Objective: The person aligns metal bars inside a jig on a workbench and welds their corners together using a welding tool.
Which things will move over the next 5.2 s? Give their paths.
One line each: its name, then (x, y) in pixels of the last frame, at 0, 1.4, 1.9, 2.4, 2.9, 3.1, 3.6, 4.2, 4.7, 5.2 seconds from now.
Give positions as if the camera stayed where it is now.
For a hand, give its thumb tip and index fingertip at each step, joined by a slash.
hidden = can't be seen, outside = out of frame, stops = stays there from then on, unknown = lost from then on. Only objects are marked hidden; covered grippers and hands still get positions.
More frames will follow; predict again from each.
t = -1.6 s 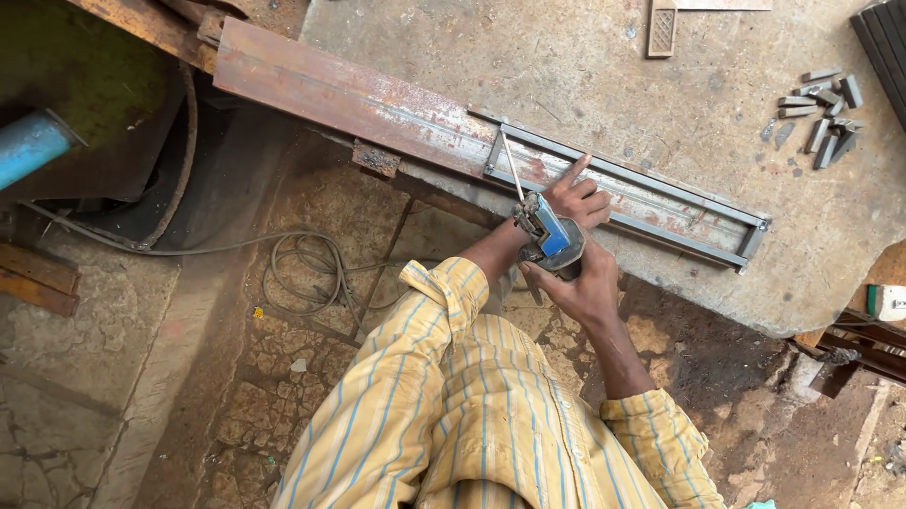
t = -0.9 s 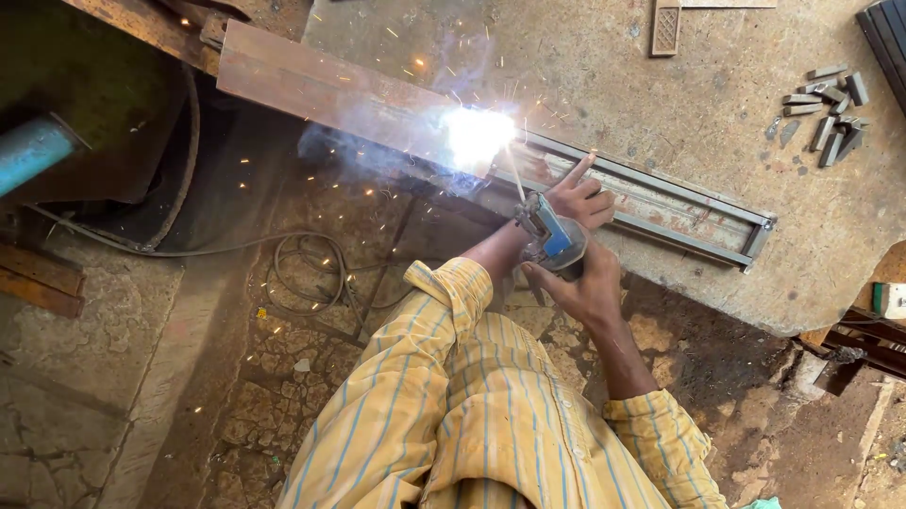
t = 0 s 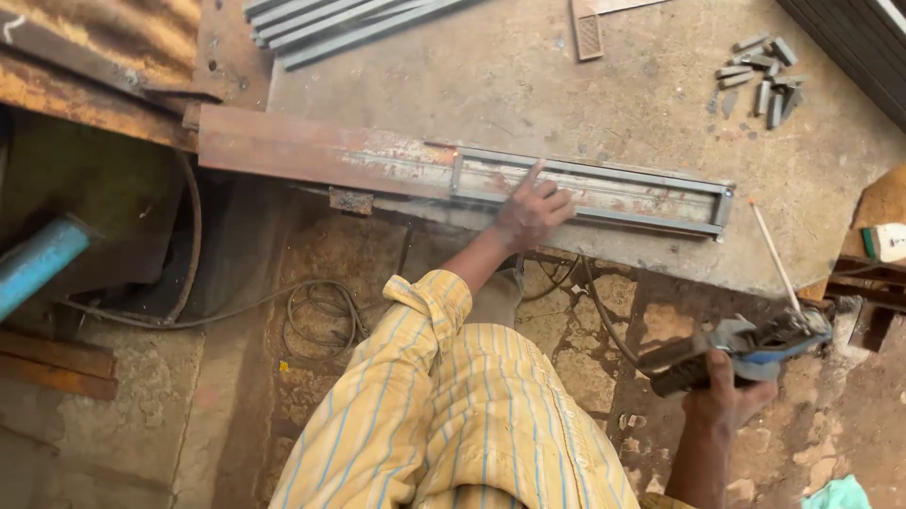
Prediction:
blue and black welding electrode holder: (750, 351) (717, 358) (714, 354) (712, 354) (717, 347) (718, 346) (721, 347) (723, 343) (720, 347) (715, 346)
rectangular metal frame: (590, 192) (590, 192) (590, 192) (590, 192) (570, 189) (561, 186) (557, 199) stops
metal try square: (595, 17) (595, 17) (595, 17) (595, 17) (595, 17) (595, 17) (595, 17) (585, 9) (597, 43) (571, 70)
left hand: (569, 214)/(571, 210) (631, 228)/(631, 176) (624, 227)/(632, 176) (594, 226)/(592, 194) (557, 223)/(548, 211) (553, 222)/(545, 210) (615, 200)/(611, 118) (553, 46)/outside (575, 60)/(560, 51) (549, 88)/(535, 91)
right hand: (721, 351)/(762, 342) (684, 359)/(700, 349) (684, 356)/(698, 342) (685, 356)/(694, 345) (688, 351)/(702, 336) (688, 349)/(705, 332) (696, 348)/(708, 331) (696, 348)/(716, 325) (695, 353)/(708, 334) (694, 351)/(702, 337)

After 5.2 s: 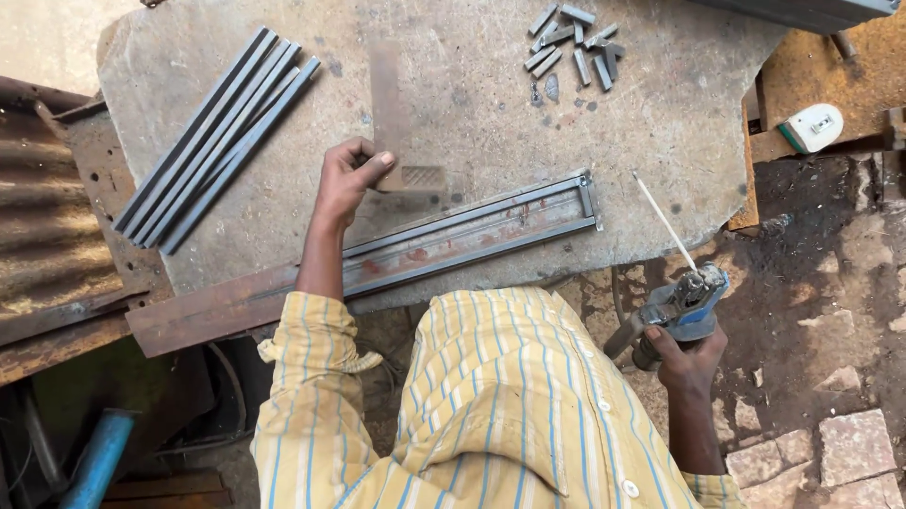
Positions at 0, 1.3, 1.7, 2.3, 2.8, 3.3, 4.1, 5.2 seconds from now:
blue and black welding electrode holder: (682, 312) (670, 311) (658, 308) (669, 318) (665, 328) (654, 333) (625, 332) (622, 328)
metal try square: (389, 141) (417, 121) stops
left hand: (391, 158)/(384, 164) (375, 310)/(380, 299) (384, 305)/(383, 296) (552, 254)/(531, 189) (559, 241)/(536, 192) (519, 207)/(525, 183) stops
right hand: (654, 331)/(672, 303) (640, 334)/(660, 296) (630, 331)/(651, 297) (636, 337)/(658, 307) (634, 345)/(656, 318) (620, 352)/(640, 325) (595, 353)/(631, 312) (594, 350)/(628, 310)

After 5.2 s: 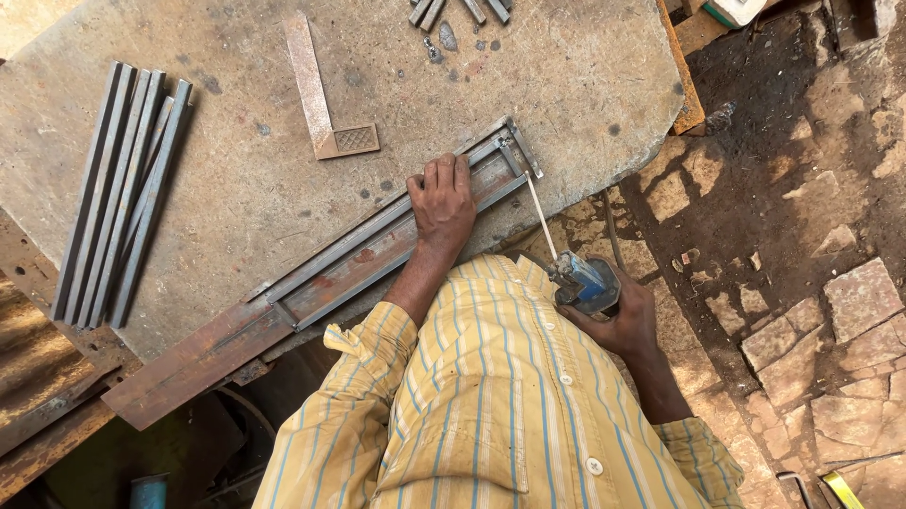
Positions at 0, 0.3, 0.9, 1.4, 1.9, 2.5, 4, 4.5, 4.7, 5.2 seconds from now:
blue and black welding electrode holder: (585, 283) (586, 281) (586, 279) (585, 279) (713, 222) (620, 60) (644, 71) stops
rectangular metal frame: (396, 230) (396, 230) (396, 230) (396, 230) (396, 230) (396, 230) (381, 226) stops
left hand: (454, 180)/(458, 155) (453, 181)/(458, 156) (457, 184)/(458, 153) (465, 187)/(461, 151) (466, 179)/(461, 153) (461, 185)/(457, 155) (318, 294)/(330, 292) (308, 293)/(322, 291) stops
right hand: (561, 311)/(587, 263) (561, 310)/(585, 262) (561, 309)/(589, 256) (562, 308)/(587, 257) (659, 236)/(684, 210) (621, 115)/(650, 65) (442, 210)/(448, 210) (436, 206)/(439, 208) stops

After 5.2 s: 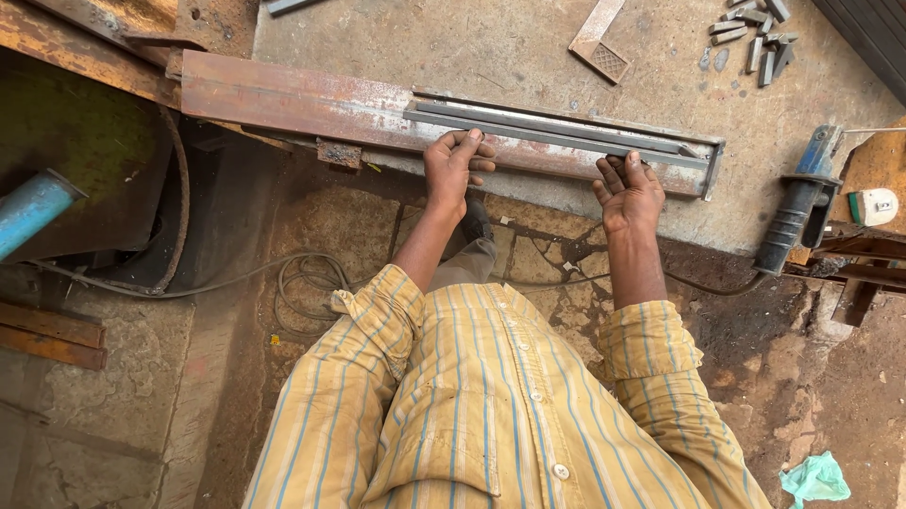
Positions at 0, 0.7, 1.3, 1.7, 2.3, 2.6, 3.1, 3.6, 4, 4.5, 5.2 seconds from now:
rectangular metal frame: (556, 134) (560, 131) (541, 188) (571, 242) (608, 264) (595, 261) (586, 265) (560, 175) (543, 140) stops
left hand: (475, 130)/(481, 142) (478, 127)/(483, 139) (504, 170)/(505, 166) (530, 220)/(529, 209) (551, 227)/(555, 221) (552, 224)/(556, 222) (550, 235)/(554, 235) (495, 159)/(502, 161) (477, 131)/(481, 139) (478, 133)/(478, 143) (468, 121)/(478, 130)
right hand: (633, 154)/(626, 160) (637, 148)/(629, 155) (626, 220)/(630, 210) (626, 289)/(637, 272) (656, 311)/(676, 287) (653, 302)/(665, 287) (648, 305)/(644, 294) (638, 210)/(642, 190) (629, 159)/(620, 157) (624, 162)/(616, 159) (619, 161)/(607, 169)

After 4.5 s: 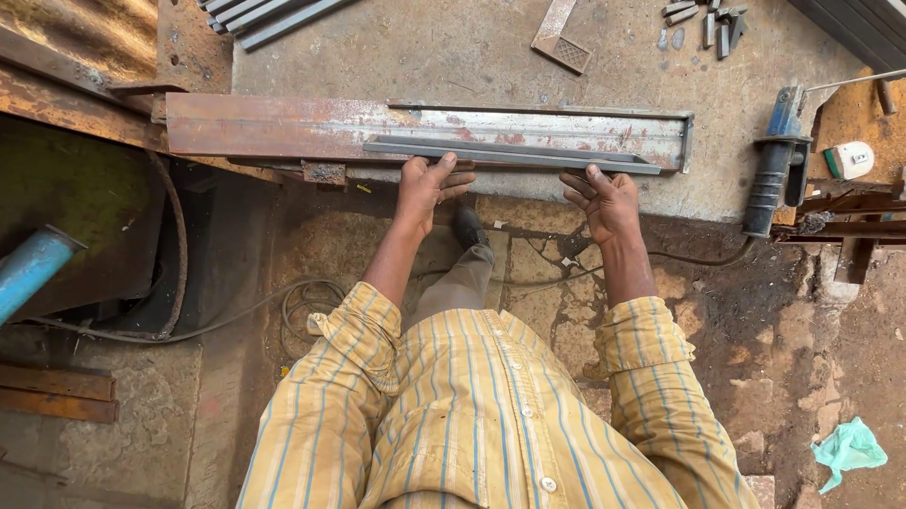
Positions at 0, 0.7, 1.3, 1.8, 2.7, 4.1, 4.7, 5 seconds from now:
rectangular metal frame: (511, 156) (510, 156) (464, 179) (514, 81) outside (812, 36) stops
long square metal bar: outside outside outside outside outside (327, 16) (436, 48) (487, 92)
short metal bar piece: hidden hidden hidden hidden hidden (683, 99) (675, 134) (670, 150)
left hand: (452, 153)/(455, 163) (442, 144)/(454, 152) (401, 158)/(427, 156) (456, 48)/(492, 63) (356, 19)/(366, 27) (331, 27)/(334, 5) (441, 59)/(445, 46) (493, 122)/(501, 98)
right hand: (592, 166)/(585, 164) (587, 165)/(578, 175) (492, 200)/(482, 159) (557, 115)/(563, 47) (815, 33)/outside (671, 103)/(685, 94) (669, 144)/(680, 126) (667, 161)/(676, 136)

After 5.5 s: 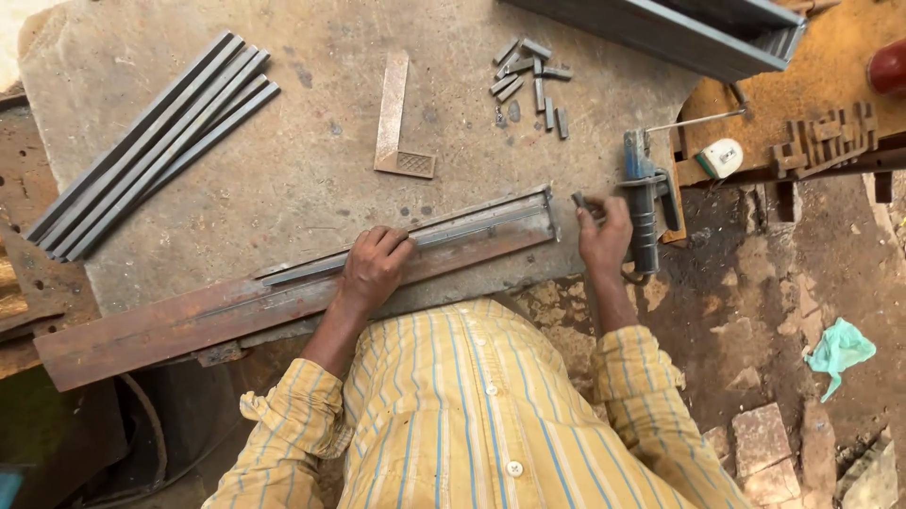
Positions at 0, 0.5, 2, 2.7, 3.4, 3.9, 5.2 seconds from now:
long square metal bar: (403, 250) (402, 229) (372, 253) (427, 270) (389, 202) (379, 195) (391, 253)
short metal bar piece: (582, 204) (545, 221) (550, 217) (552, 222) (549, 221) (549, 220) hidden
left hand: (404, 250)/(411, 241) (411, 232)/(417, 225) (380, 257)/(382, 241) (445, 262)/(442, 246) (422, 205)/(422, 197) (407, 194)/(414, 188) (406, 247)/(404, 234)
right hand: (580, 211)/(585, 201) (545, 232)/(550, 213) (545, 226)/(538, 211) (550, 231)/(551, 208) (550, 231)/(548, 208) (550, 230)/(549, 207) (560, 326)/(568, 262)

